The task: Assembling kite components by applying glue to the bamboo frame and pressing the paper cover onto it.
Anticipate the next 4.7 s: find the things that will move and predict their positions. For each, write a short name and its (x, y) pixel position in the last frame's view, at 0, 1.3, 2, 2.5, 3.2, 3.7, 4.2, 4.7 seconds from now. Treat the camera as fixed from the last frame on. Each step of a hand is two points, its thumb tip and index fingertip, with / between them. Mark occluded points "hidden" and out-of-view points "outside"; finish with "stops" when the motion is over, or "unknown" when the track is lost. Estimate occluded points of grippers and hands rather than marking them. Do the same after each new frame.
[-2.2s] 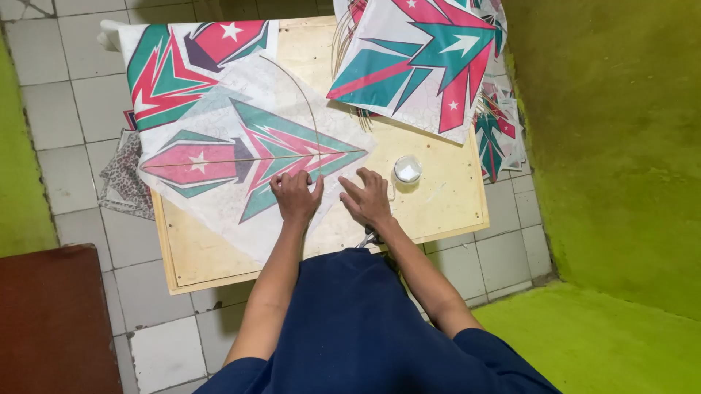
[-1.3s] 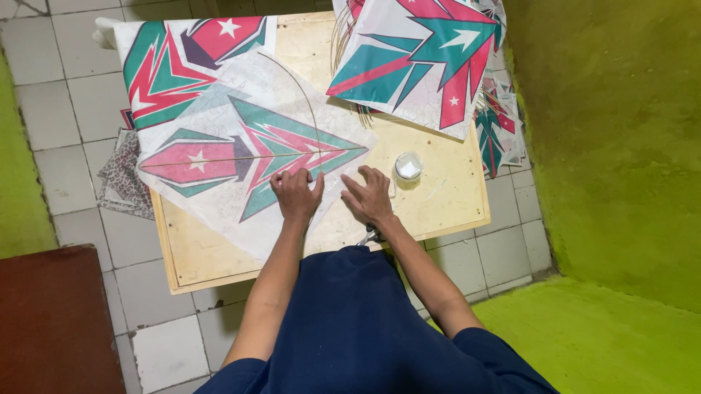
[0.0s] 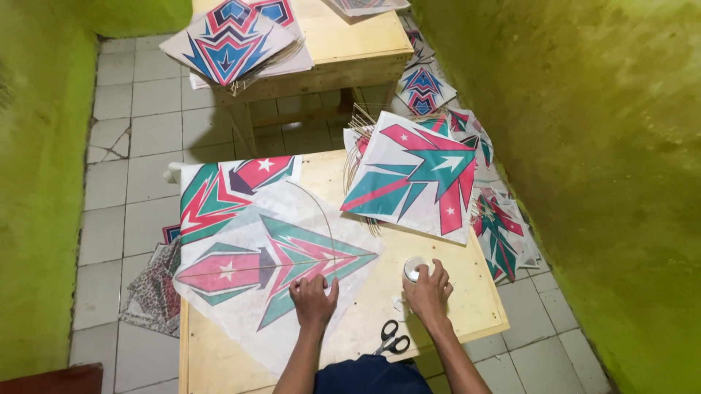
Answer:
right hand: (405, 280)/(418, 272) (403, 280)/(412, 279) (405, 282)/(418, 273) (370, 287)/(377, 269) (360, 290)/(363, 272) stops

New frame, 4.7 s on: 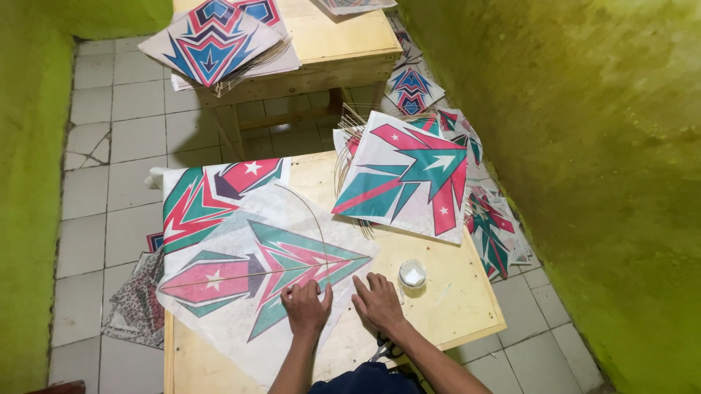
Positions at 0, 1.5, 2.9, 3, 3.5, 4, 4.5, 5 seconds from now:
right hand: (353, 296)/(355, 277) (358, 292)/(359, 276) (372, 288)/(378, 268) (396, 283)/(405, 268) (401, 289)/(408, 284) (398, 287)/(409, 277) (356, 290)/(362, 270) (357, 285)/(364, 270)

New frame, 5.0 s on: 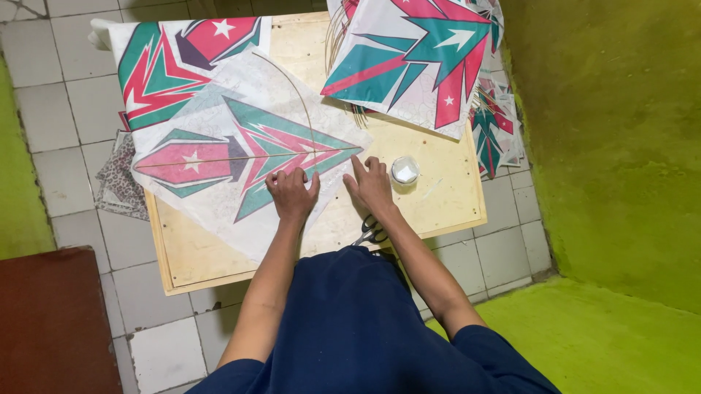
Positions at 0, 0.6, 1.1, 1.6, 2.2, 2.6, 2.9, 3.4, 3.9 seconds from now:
small clear glue jar: (404, 171) (404, 171) (404, 171) (403, 175) (405, 174) (399, 162) (396, 156) stops
right hand: (345, 174)/(354, 159) (343, 180)/(348, 165) (400, 183)/(410, 170) (388, 176)/(400, 183) (396, 188)/(405, 182) (385, 179)/(406, 159) (388, 174)/(406, 156) (348, 172)/(358, 151) (346, 175)/(356, 156)

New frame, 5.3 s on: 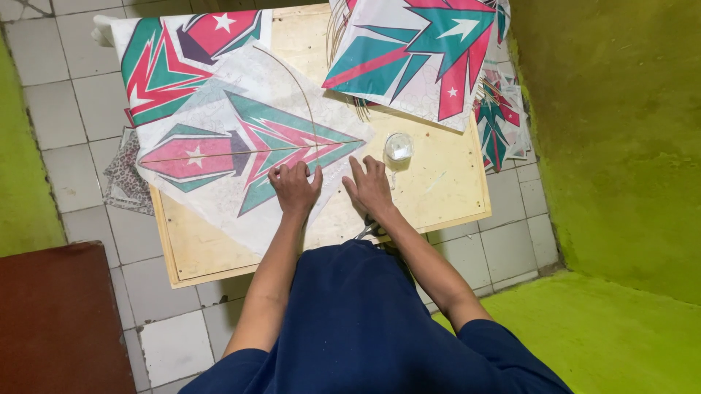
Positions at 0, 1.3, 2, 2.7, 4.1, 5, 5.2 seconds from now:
translucent pink and teal kite sheet with bamboo frame: (254, 151) (251, 153) (251, 161) (225, 151) (219, 144) stops
small clear glue jar: (398, 149) (398, 149) (398, 149) (397, 150) (348, 159) stops
left hand: (319, 167)/(306, 176) (314, 165)/(312, 152) (305, 193)/(307, 177) (274, 198)/(272, 188) (297, 202)/(284, 188) (301, 212)/(286, 197) (305, 214)/(293, 200)
right hand: (343, 178)/(351, 158) (412, 186)/(431, 168) (413, 185)/(431, 162) (387, 168)/(397, 148) (342, 176)/(345, 157) (331, 174)/(342, 163) (332, 171)/(344, 160)

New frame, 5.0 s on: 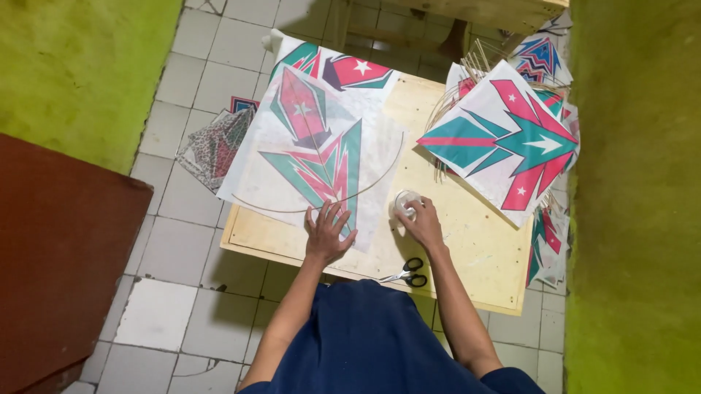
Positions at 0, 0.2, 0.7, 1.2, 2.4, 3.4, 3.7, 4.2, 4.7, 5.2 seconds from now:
small clear glue jar: (406, 204) (410, 203) (417, 205) (415, 228) (412, 212) (420, 204) stops
left hand: (356, 232)/(349, 213) (359, 235)/(354, 219) (361, 240)/(353, 217) (352, 232)/(353, 210) (353, 230)/(350, 210) (346, 220)/(342, 200) stops
right hand: (394, 212)/(406, 208) (396, 210)/(408, 206) (405, 210)/(415, 205) (403, 234)/(414, 234) (399, 218)/(410, 217) (362, 240)/(365, 221) (357, 248)/(358, 228) (357, 252)/(357, 236) stops

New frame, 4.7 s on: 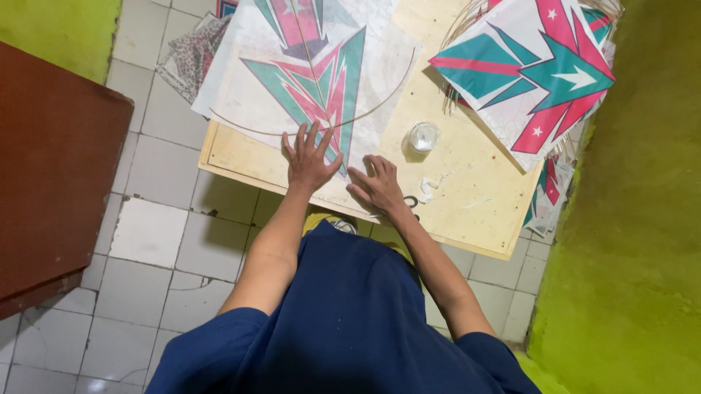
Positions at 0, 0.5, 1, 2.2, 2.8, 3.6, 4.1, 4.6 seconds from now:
left hand: (343, 156)/(333, 131) (342, 156)/(334, 129) (347, 155)/(337, 128) (351, 167)/(348, 138) (346, 159)/(347, 136) (344, 158)/(346, 135) (343, 156)/(343, 135) (349, 158)/(344, 135)

